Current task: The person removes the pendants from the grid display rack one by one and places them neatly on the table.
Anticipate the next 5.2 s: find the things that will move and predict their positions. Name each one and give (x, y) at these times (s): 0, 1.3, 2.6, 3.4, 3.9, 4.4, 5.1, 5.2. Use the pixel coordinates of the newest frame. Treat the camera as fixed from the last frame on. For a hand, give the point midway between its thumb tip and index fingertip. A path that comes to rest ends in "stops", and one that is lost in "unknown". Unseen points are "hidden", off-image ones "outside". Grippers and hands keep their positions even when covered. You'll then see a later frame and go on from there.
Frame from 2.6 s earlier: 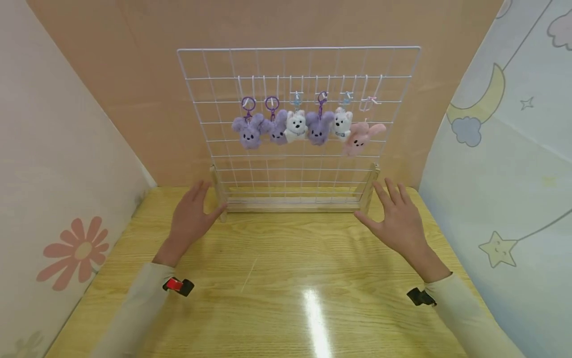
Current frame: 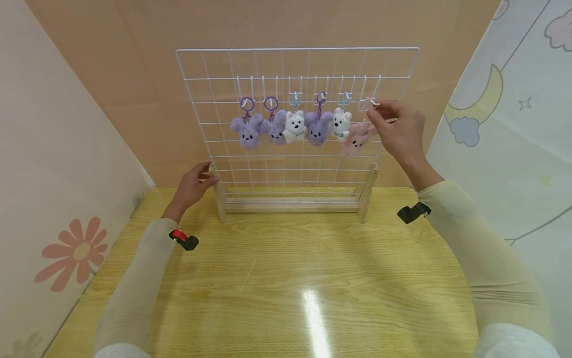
pink plush bunny pendant: (357, 139) (359, 139) (371, 152) (371, 191) (370, 209) (370, 227) (373, 250) (373, 253)
right hand: (376, 105) (380, 104) (394, 112) (390, 162) (391, 185) (390, 207) (394, 231) (395, 234)

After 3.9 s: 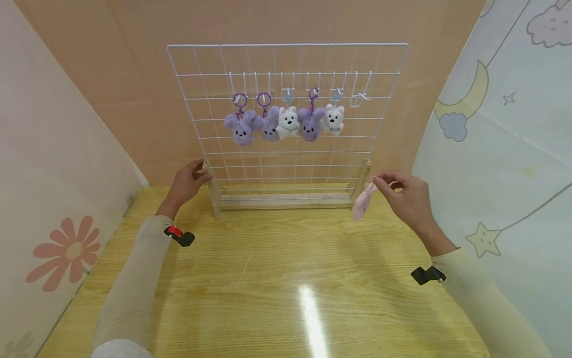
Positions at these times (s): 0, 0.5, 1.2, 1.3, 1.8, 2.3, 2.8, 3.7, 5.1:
pink plush bunny pendant: (362, 203) (362, 221) (365, 243) (365, 246) (364, 249) (359, 247) (354, 247) (348, 246) (347, 247)
right hand: (382, 180) (381, 201) (386, 224) (387, 227) (380, 231) (371, 226) (363, 224) (352, 224) (347, 219)

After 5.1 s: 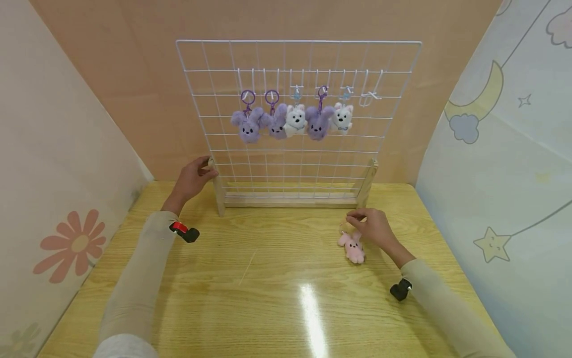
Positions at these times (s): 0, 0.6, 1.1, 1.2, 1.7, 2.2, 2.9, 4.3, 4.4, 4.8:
white plush dog pendant: (342, 117) (342, 117) (342, 117) (342, 117) (342, 117) (342, 117) (340, 117) (344, 127) (346, 131) (346, 151)
right hand: (353, 220) (362, 180) (366, 145) (366, 137) (359, 109) (354, 98) (350, 96) (360, 104) (361, 109) (361, 132)

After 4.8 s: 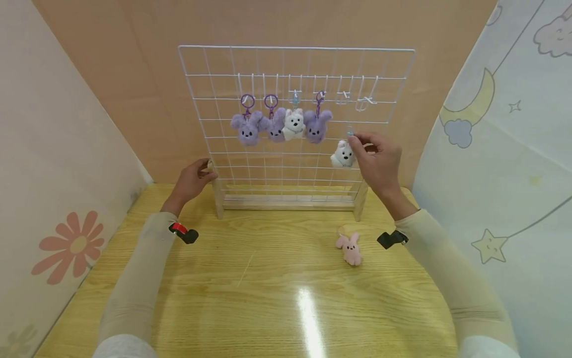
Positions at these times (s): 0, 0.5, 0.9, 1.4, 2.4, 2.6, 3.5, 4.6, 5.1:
white plush dog pendant: (343, 154) (341, 178) (340, 194) (336, 209) (333, 242) (332, 246) (329, 249) stops
right hand: (357, 136) (353, 162) (354, 181) (350, 199) (345, 232) (343, 237) (335, 238) (331, 237) (334, 226)

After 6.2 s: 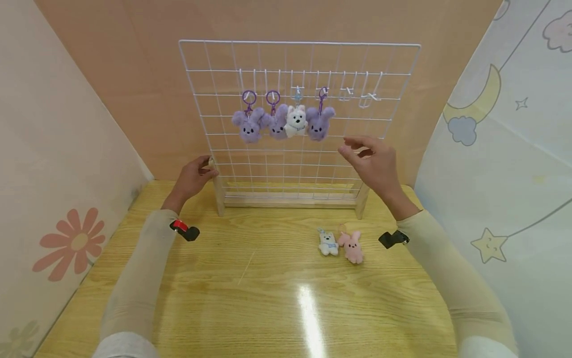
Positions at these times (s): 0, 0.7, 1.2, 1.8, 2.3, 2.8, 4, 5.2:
purple plush bunny pendant: (319, 123) (319, 123) (319, 123) (317, 124) (318, 123) (319, 124) (322, 147) (320, 189)
right hand: (348, 143) (337, 109) (325, 103) (324, 101) (327, 99) (328, 100) (331, 126) (328, 173)

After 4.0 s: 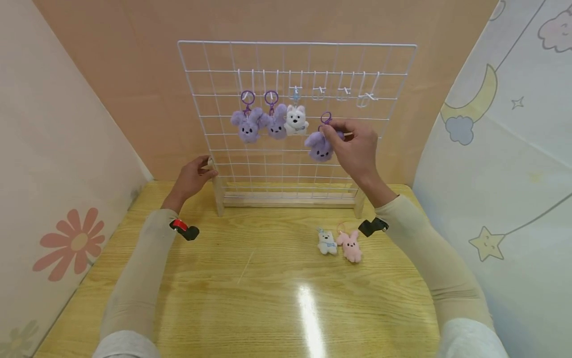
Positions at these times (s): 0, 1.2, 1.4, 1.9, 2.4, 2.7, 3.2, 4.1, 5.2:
purple plush bunny pendant: (320, 146) (319, 188) (317, 195) (314, 212) (310, 230) (308, 236) (306, 237) (307, 246) (304, 241)
right hand: (329, 125) (327, 173) (324, 181) (320, 197) (316, 216) (314, 225) (313, 232) (312, 237) (305, 227)

